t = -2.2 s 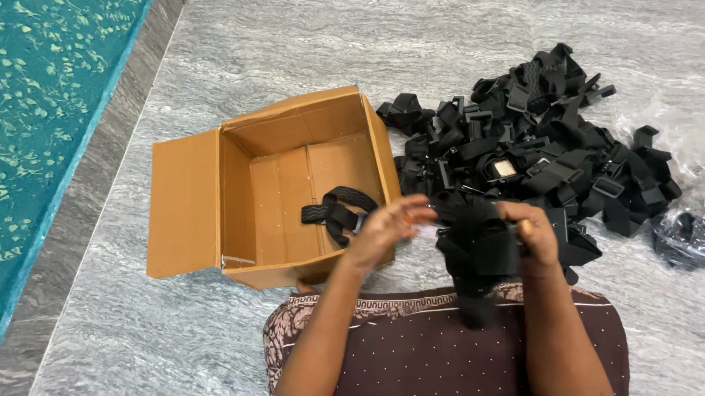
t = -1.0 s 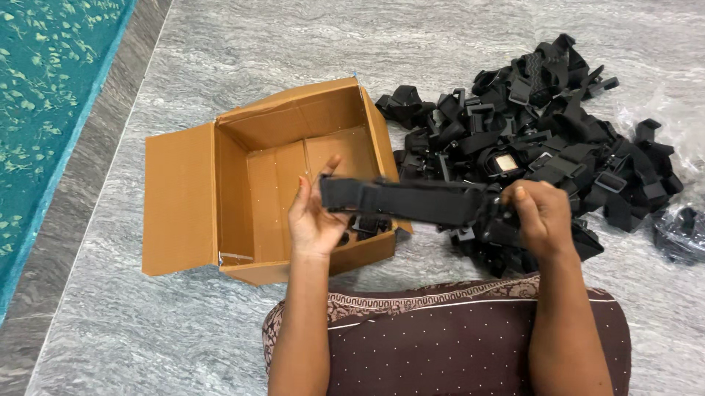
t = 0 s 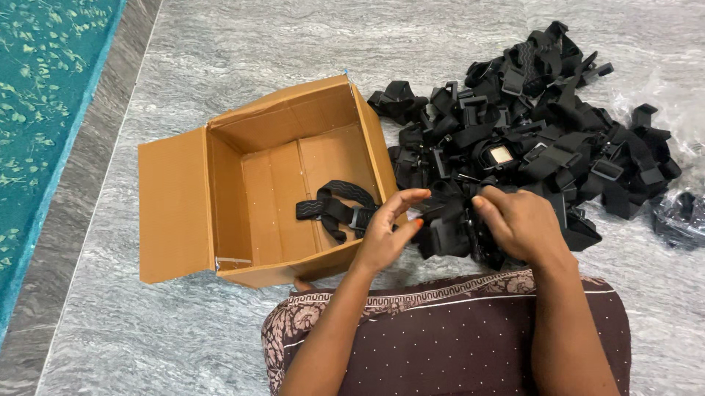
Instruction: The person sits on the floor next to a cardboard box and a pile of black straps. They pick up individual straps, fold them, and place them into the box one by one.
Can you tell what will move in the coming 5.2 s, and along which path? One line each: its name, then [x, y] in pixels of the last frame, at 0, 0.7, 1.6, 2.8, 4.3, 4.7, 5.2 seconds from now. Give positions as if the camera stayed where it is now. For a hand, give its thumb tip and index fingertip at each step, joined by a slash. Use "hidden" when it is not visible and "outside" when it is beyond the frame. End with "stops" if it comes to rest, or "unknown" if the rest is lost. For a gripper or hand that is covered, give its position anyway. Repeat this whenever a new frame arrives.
black head strap with phone clamp: [452, 224] [442, 209] [422, 198] [437, 220] [468, 229] [452, 176] [436, 152]
left hand: [423, 220]/[426, 193] [437, 237]/[438, 228] [423, 218]/[424, 209] [422, 223]/[407, 188] outside [419, 224]/[431, 191] [452, 205]/[450, 170]
right hand: [477, 202]/[488, 208] [522, 173]/[520, 164] [446, 215]/[444, 192] [461, 190]/[449, 195] [493, 175]/[486, 190] [482, 156]/[474, 161] [468, 166]/[467, 155]

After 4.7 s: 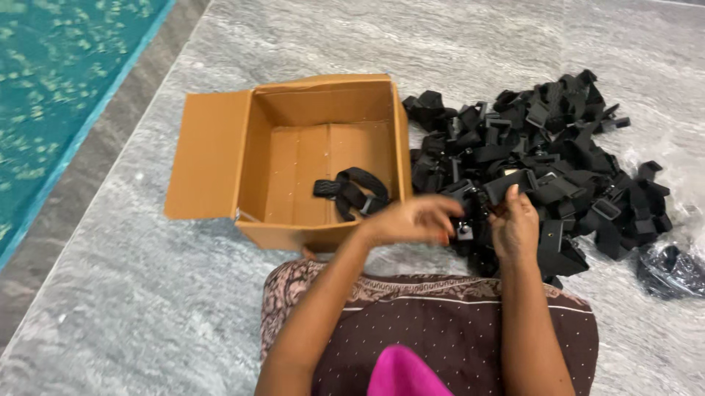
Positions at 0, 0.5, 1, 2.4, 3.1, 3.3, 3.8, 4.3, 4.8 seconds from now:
black head strap with phone clamp: [493, 198] [486, 182] [325, 105] [393, 150] stops
black head strap with phone clamp and thumbscrew: hidden hidden hidden [459, 200] [557, 210] [542, 232] [502, 193] [472, 173] [481, 189]
left hand: [444, 238]/[460, 208] [477, 227]/[481, 193] [316, 125]/[312, 109] [411, 163]/[412, 152] [471, 227]/[460, 164] [483, 238]/[479, 173] [441, 185]/[448, 200] [379, 155]/[434, 147] [441, 170]/[465, 196]
right hand: [516, 186]/[506, 190] [501, 193]/[501, 182] [546, 175]/[524, 166] [447, 221]/[443, 215] [610, 209]/[586, 199] [602, 212]/[575, 204] [589, 181]/[563, 171] [552, 176]/[532, 168] [541, 176]/[525, 174]

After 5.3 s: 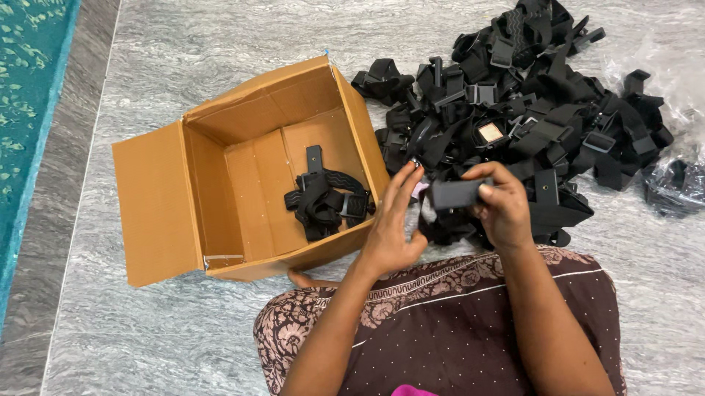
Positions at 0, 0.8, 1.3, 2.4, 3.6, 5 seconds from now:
black head strap with phone clamp and thumbscrew: [452, 207] [398, 222] [384, 234] [412, 211] stops
left hand: [416, 233]/[418, 169] [354, 195]/[380, 186] [356, 181]/[420, 174] [407, 200]/[410, 179] stops
right hand: [485, 188]/[472, 176] [431, 211]/[413, 201] [410, 234]/[408, 208] [440, 192]/[439, 187] [439, 200]/[439, 191] [439, 193]/[441, 194]

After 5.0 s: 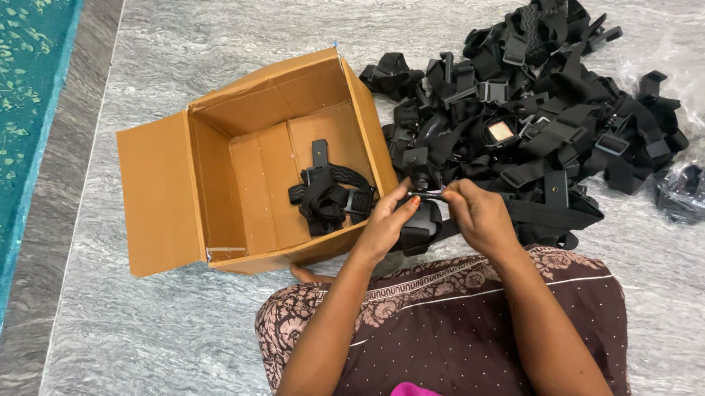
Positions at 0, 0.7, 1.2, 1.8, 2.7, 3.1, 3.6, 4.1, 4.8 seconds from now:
black head strap with phone clamp and thumbscrew: [421, 209] [428, 207] [425, 206] [426, 207] [430, 213] [427, 214] [414, 206] [420, 197] [416, 190]
left hand: [416, 199]/[414, 180] [424, 201]/[430, 181] [420, 200]/[421, 178] [422, 199]/[418, 177] [412, 208]/[413, 173] [408, 207]/[412, 166] [384, 196]/[398, 179] [406, 205]/[399, 162] [402, 205]/[382, 160]
right hand: [448, 193]/[449, 195] [451, 191]/[455, 194] [443, 199]/[452, 187] [448, 195]/[451, 191] [448, 201]/[444, 187] [444, 205]/[441, 189] [444, 209]/[430, 200] [448, 210]/[445, 182] [446, 197]/[453, 184]

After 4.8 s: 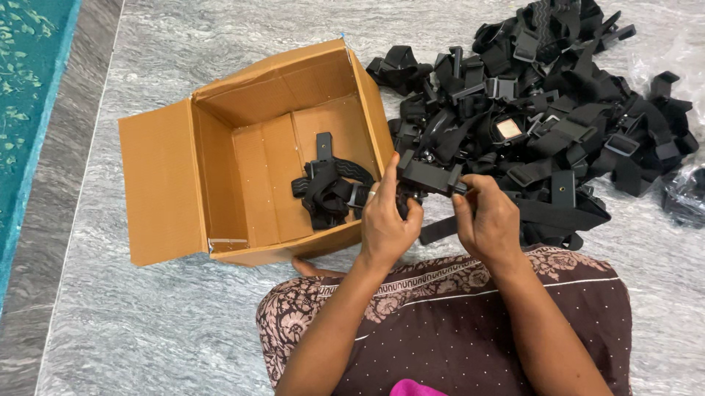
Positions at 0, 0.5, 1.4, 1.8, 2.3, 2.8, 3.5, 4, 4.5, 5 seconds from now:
left hand: [410, 200]/[392, 153] [413, 205]/[396, 160] [419, 214]/[399, 167] [414, 210]/[407, 176] [408, 208]/[383, 163] [408, 208]/[383, 163] [407, 207]/[392, 162] [405, 204]/[400, 157] [404, 203]/[404, 161] [397, 199]/[384, 157]
right hand: [455, 193]/[463, 180] [462, 191]/[466, 183] [477, 183]/[473, 197] [451, 190]/[458, 180] [465, 192]/[465, 176] [462, 197]/[470, 164] [450, 209]/[456, 167] [447, 212]/[459, 179] [449, 213]/[462, 178] [461, 210]/[468, 188]

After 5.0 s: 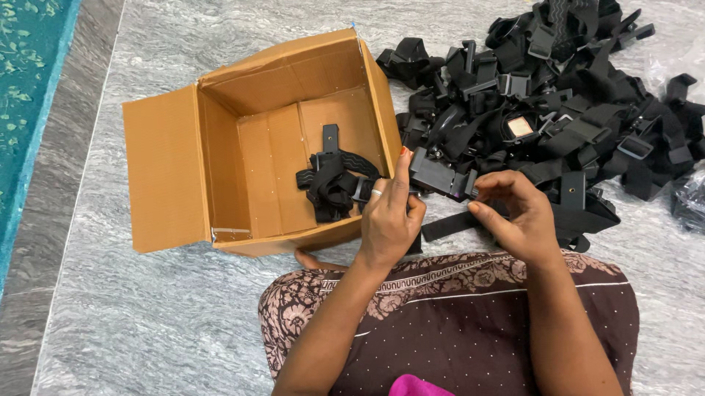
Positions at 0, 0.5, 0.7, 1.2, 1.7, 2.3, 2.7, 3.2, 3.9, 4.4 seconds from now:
right hand: [474, 208]/[482, 186] [482, 203]/[484, 189] [487, 194]/[479, 193] [482, 194]/[474, 197] [482, 201]/[483, 192] [476, 197]/[478, 210] [473, 197]/[482, 187] [479, 203]/[493, 172] [483, 198]/[493, 179] [478, 202]/[494, 161]

